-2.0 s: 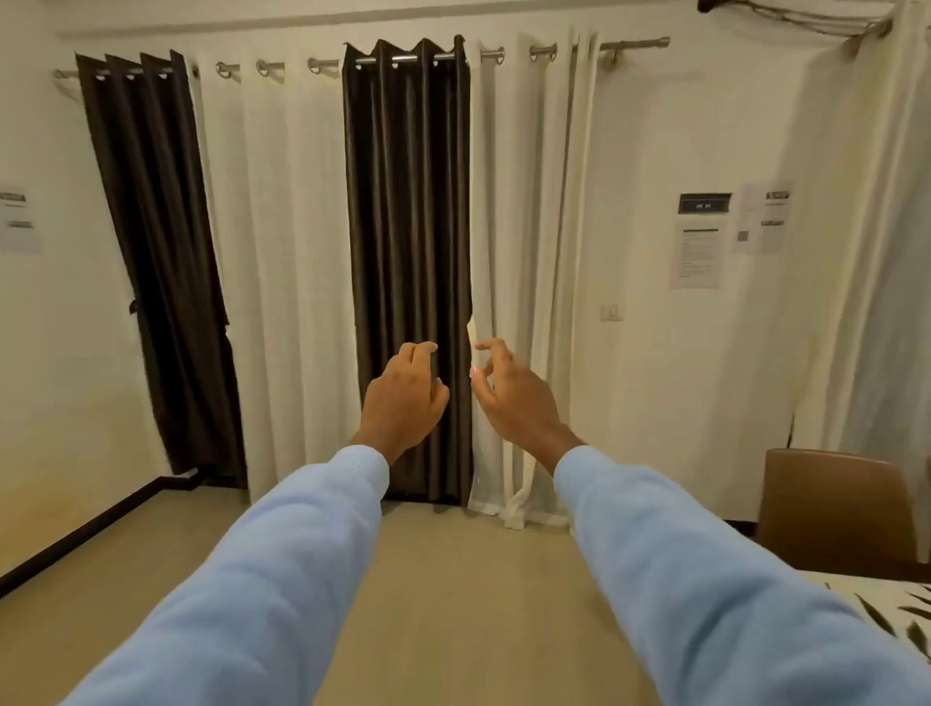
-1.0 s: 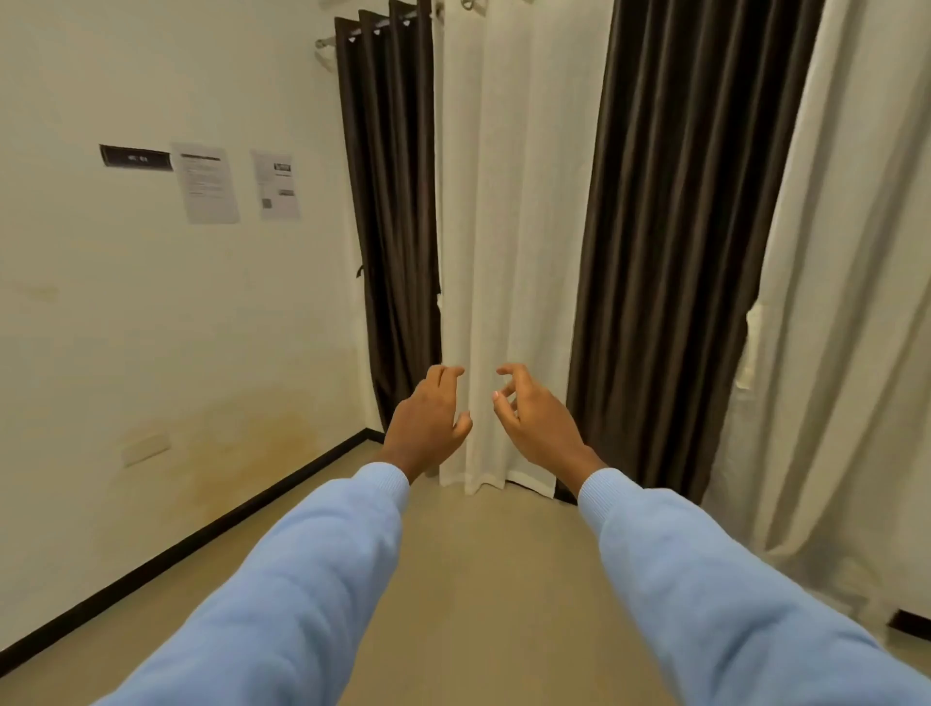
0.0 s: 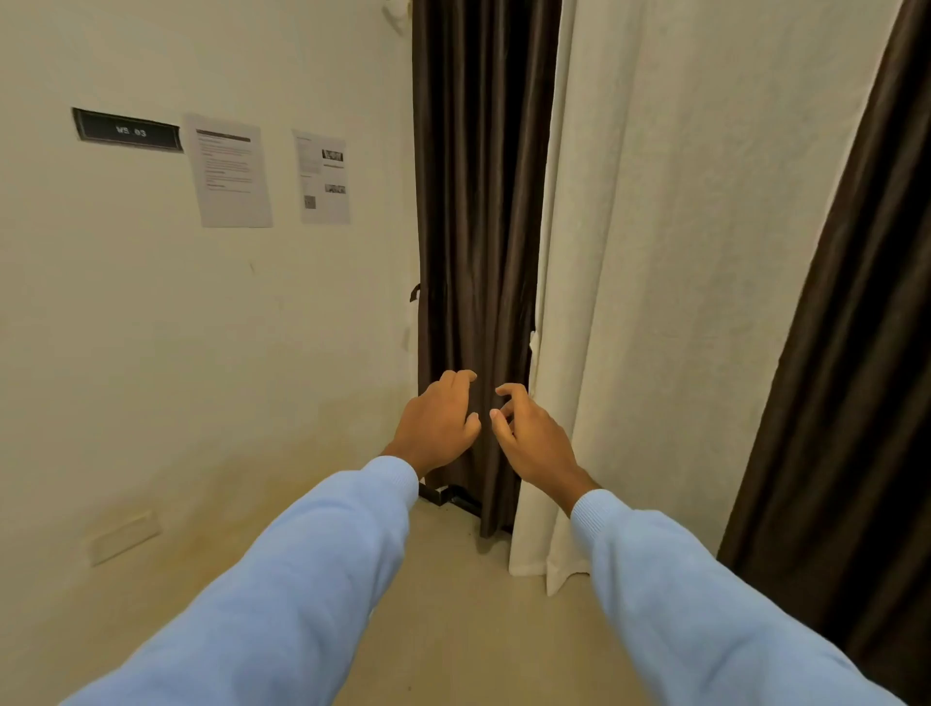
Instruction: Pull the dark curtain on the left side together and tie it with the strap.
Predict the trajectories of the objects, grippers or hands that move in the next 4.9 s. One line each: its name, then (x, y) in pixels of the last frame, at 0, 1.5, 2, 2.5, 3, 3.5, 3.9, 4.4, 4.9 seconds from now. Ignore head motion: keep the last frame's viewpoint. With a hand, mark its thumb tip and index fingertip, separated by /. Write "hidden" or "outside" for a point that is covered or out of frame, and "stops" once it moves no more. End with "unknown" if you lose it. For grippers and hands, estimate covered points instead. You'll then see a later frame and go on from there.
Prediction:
dark brown tie strap: (415, 293) (415, 293) (415, 293) (415, 293) (440, 285) (441, 285) (446, 288) (443, 287) (436, 291)
left hand: (480, 406)/(475, 369) (423, 308)/(422, 294) (446, 300)/(446, 294) (440, 285)/(430, 277) (452, 290)/(453, 297) (452, 293)/(453, 301) (458, 295)/(459, 301) (455, 294)/(455, 300) (448, 297)/(450, 300)
right hand: (491, 410)/(497, 390) (433, 306)/(438, 303) (458, 297)/(472, 288) (466, 292)/(486, 281) (460, 299)/(462, 291) (455, 306)/(453, 305) (457, 308)/(456, 305) (454, 312)/(451, 310) (469, 299)/(490, 289)

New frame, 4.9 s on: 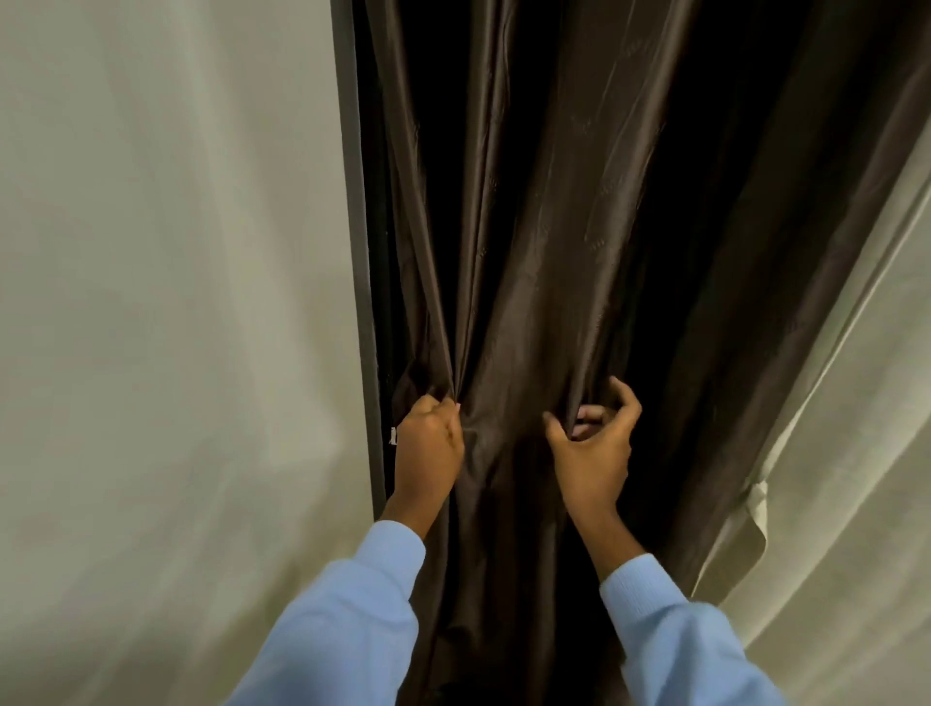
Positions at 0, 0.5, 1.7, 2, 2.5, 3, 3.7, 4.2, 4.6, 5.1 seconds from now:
dark brown curtain: (567, 320) (554, 313) (580, 338) (605, 342) (555, 332) (545, 332) (581, 334) (564, 330) stops
dark brown tie strap: (406, 396) (430, 370) (412, 387) (422, 385) hidden hidden hidden hidden hidden (459, 397)
left hand: (452, 408)/(455, 416) (454, 414)/(445, 371) (463, 398)/(461, 414) (474, 400)/(468, 416) (469, 405)/(464, 411) (490, 413)/(487, 407) (457, 400)/(463, 401) (465, 404)/(469, 416) (510, 397)/(494, 418) (508, 402)/(512, 423)
right hand: (540, 417)/(612, 379) (496, 438)/(501, 420) (592, 451)/(637, 418) (639, 427)/(790, 423) (639, 401)/(663, 397) (580, 425)/(638, 398) (618, 402)/(667, 390) (583, 396)/(605, 407) (538, 416)/(543, 425) (517, 434)/(514, 415)

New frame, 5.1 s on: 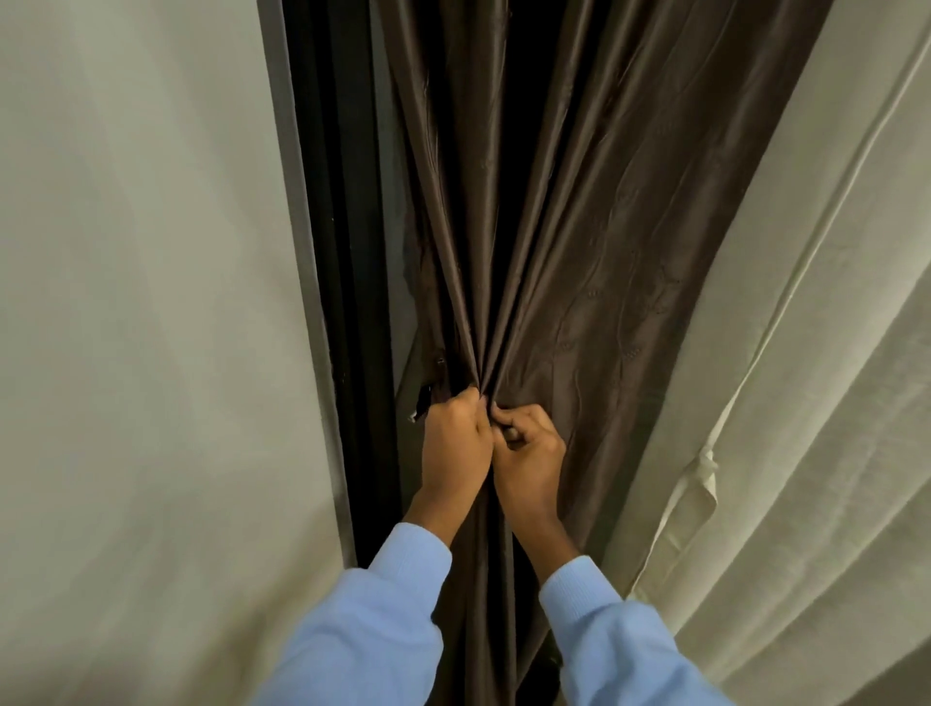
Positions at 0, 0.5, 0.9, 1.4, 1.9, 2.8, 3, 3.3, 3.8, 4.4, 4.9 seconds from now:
dark brown curtain: (531, 320) (538, 315) (541, 308) (521, 316) (496, 316) (489, 309) (484, 310) (487, 308) stops
dark brown tie strap: (428, 393) (428, 382) (418, 378) (428, 386) (435, 393) (433, 387) (447, 405) (457, 411) (484, 391) (495, 388) (492, 394)
left hand: (481, 395)/(486, 417) (479, 386)/(479, 403) (467, 390)/(467, 394) (485, 398)/(488, 408) (498, 403)/(495, 401) (478, 415)/(483, 403) (430, 385)/(422, 383) (450, 394)/(459, 392) (511, 383)/(514, 425) (431, 394)/(450, 422) (447, 359)/(468, 362)
right hand: (492, 427)/(487, 408) (560, 415)/(566, 399) (639, 367)/(667, 360) (601, 397)/(609, 386) (509, 391)/(510, 377) (504, 379)/(500, 372) (499, 383)/(523, 367) (499, 394)/(491, 375) (502, 411)/(497, 411) (521, 389)/(518, 395) (513, 388)/(494, 400)

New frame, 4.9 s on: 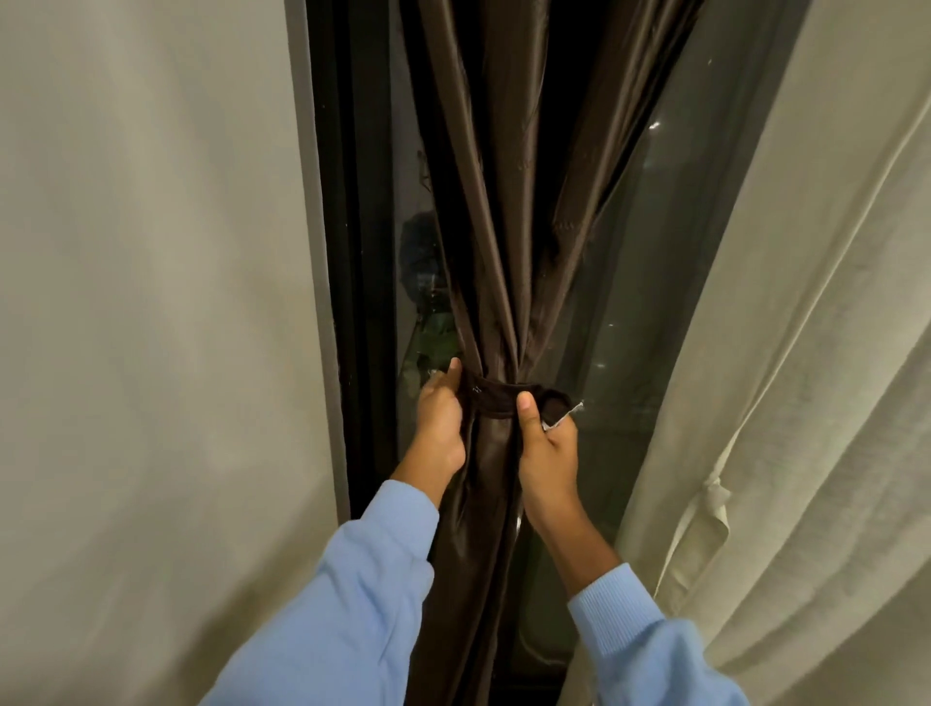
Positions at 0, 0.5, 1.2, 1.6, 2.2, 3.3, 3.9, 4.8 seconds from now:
dark brown curtain: (502, 313) (499, 317) (516, 316) (509, 305) (516, 293) (518, 284) (523, 293) (535, 296)
dark brown tie strap: (502, 397) (502, 401) (514, 402) (539, 391) (524, 394) (509, 352) (518, 371) (519, 367)
left hand: (458, 363)/(478, 367) (479, 381)/(509, 399) (475, 361)/(497, 372) (596, 379)/(530, 386) (537, 353)/(532, 349) (492, 342)/(505, 354) (501, 354)/(508, 348) (505, 338)/(509, 343)
right hand: (523, 392)/(504, 403) (508, 399)/(499, 392) (525, 399)/(534, 389) (518, 407)/(517, 408) (522, 423)/(525, 402) (530, 338)/(555, 325) (530, 354)/(523, 342) (519, 370)/(525, 348)

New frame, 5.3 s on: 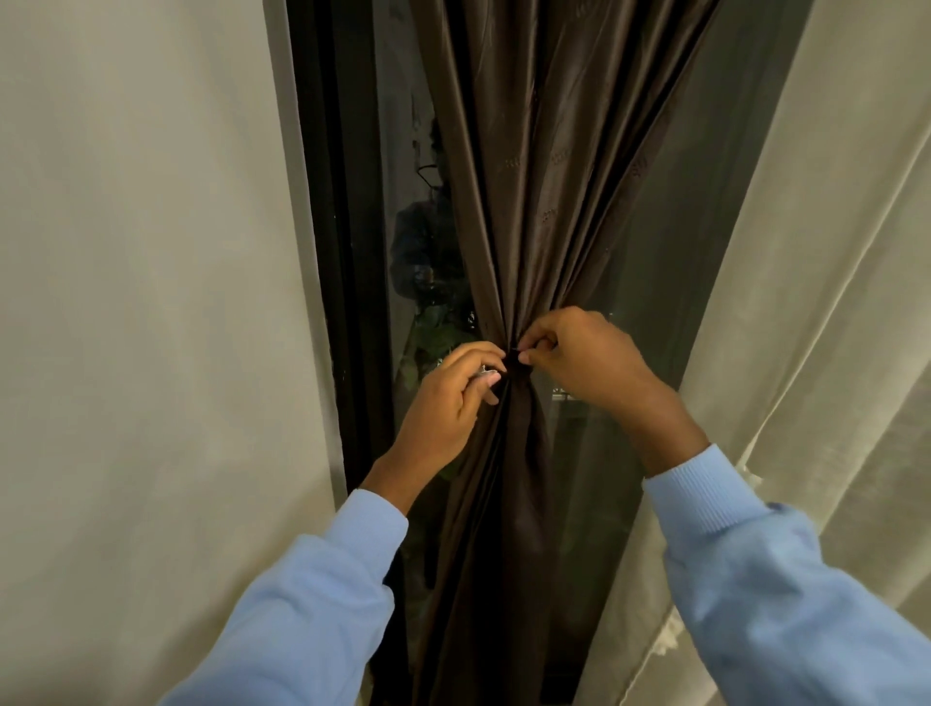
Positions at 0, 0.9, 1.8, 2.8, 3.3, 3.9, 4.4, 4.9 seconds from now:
dark brown curtain: (519, 291) (510, 286) (509, 290) (516, 284) (515, 283) (498, 288) (523, 289) (516, 286)
dark brown tie strap: (512, 367) (508, 354) (517, 363) (508, 362) (512, 362) (491, 354) (516, 354) (513, 353)
left hand: (491, 372)/(506, 369) (485, 352)/(491, 355) (501, 355)/(515, 355) (493, 332)/(501, 338) (507, 332)/(505, 340) (490, 315)/(484, 337) (517, 312)/(511, 336) (505, 305)/(504, 325)
right hand: (520, 354)/(519, 348) (532, 343)/(527, 339) (526, 361)/(519, 348) (521, 340)/(506, 341) (519, 346)/(531, 322) (506, 366)/(499, 344) (534, 358)/(539, 374) (516, 393)/(504, 390)

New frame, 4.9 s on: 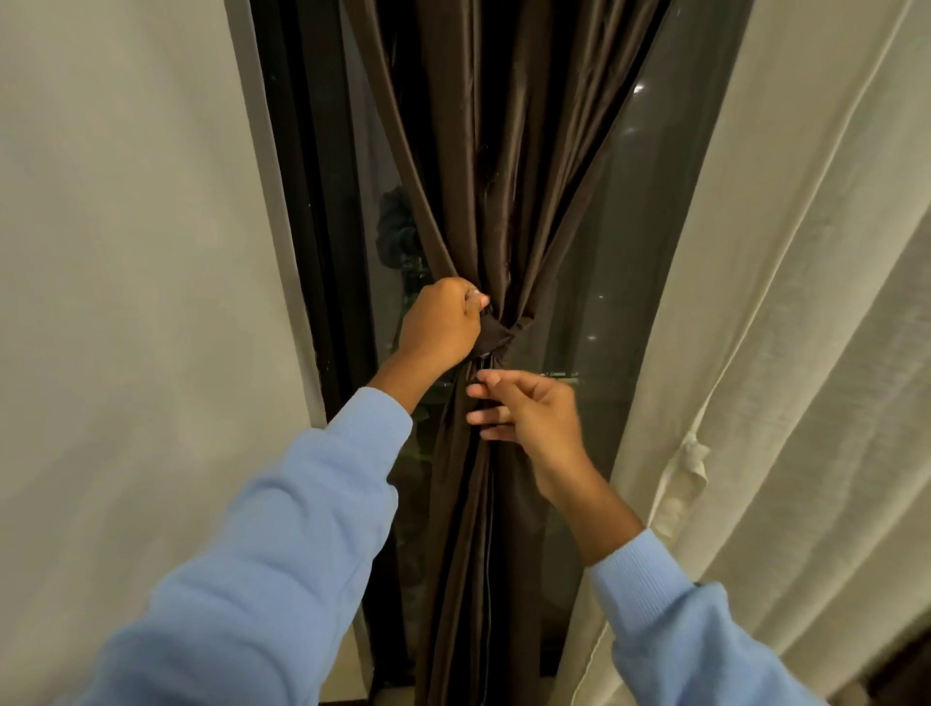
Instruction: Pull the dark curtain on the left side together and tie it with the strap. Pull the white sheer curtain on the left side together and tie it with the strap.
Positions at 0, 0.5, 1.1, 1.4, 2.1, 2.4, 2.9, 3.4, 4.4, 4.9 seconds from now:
dark brown curtain: (492, 269) (484, 271) (492, 270) (484, 297) stops
white sheer curtain: (786, 364) (786, 364) (786, 364) (786, 364) (786, 364) (786, 364) (786, 364) (786, 364) outside outside
white tie strap: (681, 488) (681, 488) (681, 488) (681, 488) (681, 488) (681, 488) (681, 488) (681, 488) (807, 503) (804, 470)
left hand: (481, 289)/(482, 309) (478, 296)/(477, 316) (478, 281)/(475, 285) (499, 373)/(459, 322) (469, 439)/(457, 412) (499, 503)/(504, 487) (651, 563)/(656, 552) (764, 535)/(766, 525) (711, 445)/(698, 426) (732, 453)/(696, 427)
right hand: (495, 376)/(483, 373) (478, 357)/(467, 363) (490, 371)/(481, 372) (512, 386)/(521, 363) (482, 443)/(492, 422) (507, 508)/(506, 483) (662, 558)/(650, 535) (765, 515)/(747, 496) (709, 522)/(705, 520) (719, 461)/(723, 450)

